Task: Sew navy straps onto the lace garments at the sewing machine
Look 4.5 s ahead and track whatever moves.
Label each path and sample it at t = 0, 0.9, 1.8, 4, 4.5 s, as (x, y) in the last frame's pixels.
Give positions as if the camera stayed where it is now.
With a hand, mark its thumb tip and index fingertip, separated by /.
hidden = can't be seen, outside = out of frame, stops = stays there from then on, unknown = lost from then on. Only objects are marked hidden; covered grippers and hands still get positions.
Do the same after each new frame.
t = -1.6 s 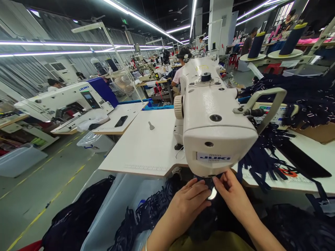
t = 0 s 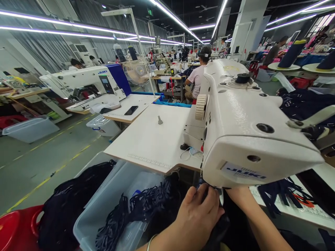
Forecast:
navy lace garment: (219, 220) (219, 218) (218, 215) (226, 236) (218, 223)
left hand: (222, 207)/(220, 191) (222, 208)/(218, 190) (224, 215)/(218, 193) (232, 249)/(213, 246) (209, 209)/(217, 198)
right hand: (216, 172)/(215, 175) (214, 170)/(213, 169) (213, 175)/(212, 174) unknown

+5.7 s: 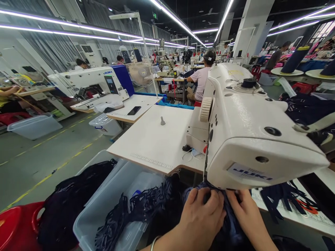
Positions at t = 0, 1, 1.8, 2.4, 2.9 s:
navy lace garment: (226, 221) (230, 216) (212, 201) (208, 199) (206, 197)
left hand: (224, 208)/(221, 192) (222, 226)/(213, 197) (210, 210)/(216, 201) (209, 207)/(218, 197) (210, 207)/(218, 197)

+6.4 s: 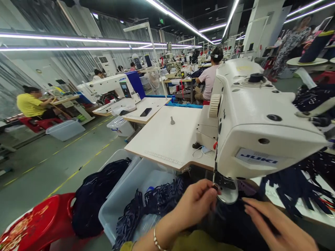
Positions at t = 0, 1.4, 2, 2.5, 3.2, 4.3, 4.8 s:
navy lace garment: (228, 220) (237, 221) (229, 222) (227, 224) (223, 212) (229, 207) (221, 195)
left hand: (218, 189)/(219, 195) (232, 209)/(234, 205) (224, 212)/(228, 212) (234, 219)/(231, 214) (238, 222)/(236, 223) (230, 202)/(228, 200) (228, 209)/(236, 201)
right hand: (254, 214)/(245, 204) (247, 207)/(239, 199) (242, 221)/(234, 218) (236, 213)/(229, 212) (240, 222)/(242, 225) (235, 199)/(233, 198) (234, 182)/(233, 172)

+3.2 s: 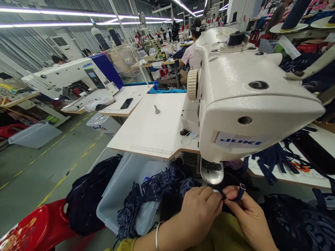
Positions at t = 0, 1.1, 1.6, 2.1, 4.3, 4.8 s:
navy lace garment: (209, 194) (215, 188) (208, 179) (210, 173) (208, 178) (176, 174)
left hand: (223, 201)/(222, 202) (216, 184)/(214, 182) (214, 190)/(221, 182) (218, 183)/(217, 170) (202, 184)/(194, 172) (166, 175)/(166, 177)
right hand: (225, 200)/(227, 202) (220, 180)/(219, 179) (218, 165)/(218, 154) (218, 155)/(214, 155) unknown

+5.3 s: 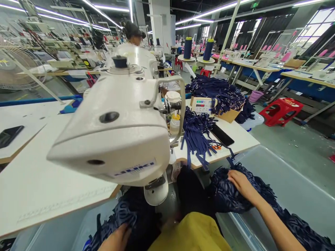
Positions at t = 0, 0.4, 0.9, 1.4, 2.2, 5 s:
navy lace garment: (126, 216) (119, 227) (119, 227) (119, 227) (119, 227) outside
navy lace garment: (230, 192) (227, 205) (161, 223) (170, 221) (173, 208) hidden
bundle of navy lace garments with straps: (102, 234) (102, 234) (102, 234) (102, 234) (102, 234) outside
left hand: (135, 227)/(138, 223) (192, 209)/(214, 218) (144, 215)/(156, 219) (171, 212)/(172, 211) (160, 212)/(163, 197) outside
right hand: (230, 177)/(230, 179) (242, 192)/(240, 196) (181, 212)/(173, 200) (176, 213)/(170, 208) (174, 181)/(172, 175) unknown

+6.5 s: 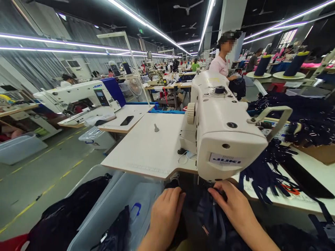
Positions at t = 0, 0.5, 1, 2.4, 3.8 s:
navy lace garment: (202, 213) (219, 217) (219, 215) hidden (232, 209)
navy strap: hidden hidden hidden (284, 171) (248, 182)
left hand: (182, 195)/(183, 195) (209, 215)/(214, 193) (206, 208)/(210, 187) unknown
right hand: (211, 189)/(215, 191) (219, 181)/(221, 185) (218, 179)/(218, 183) (288, 157)/(284, 166) (254, 192)/(246, 195)

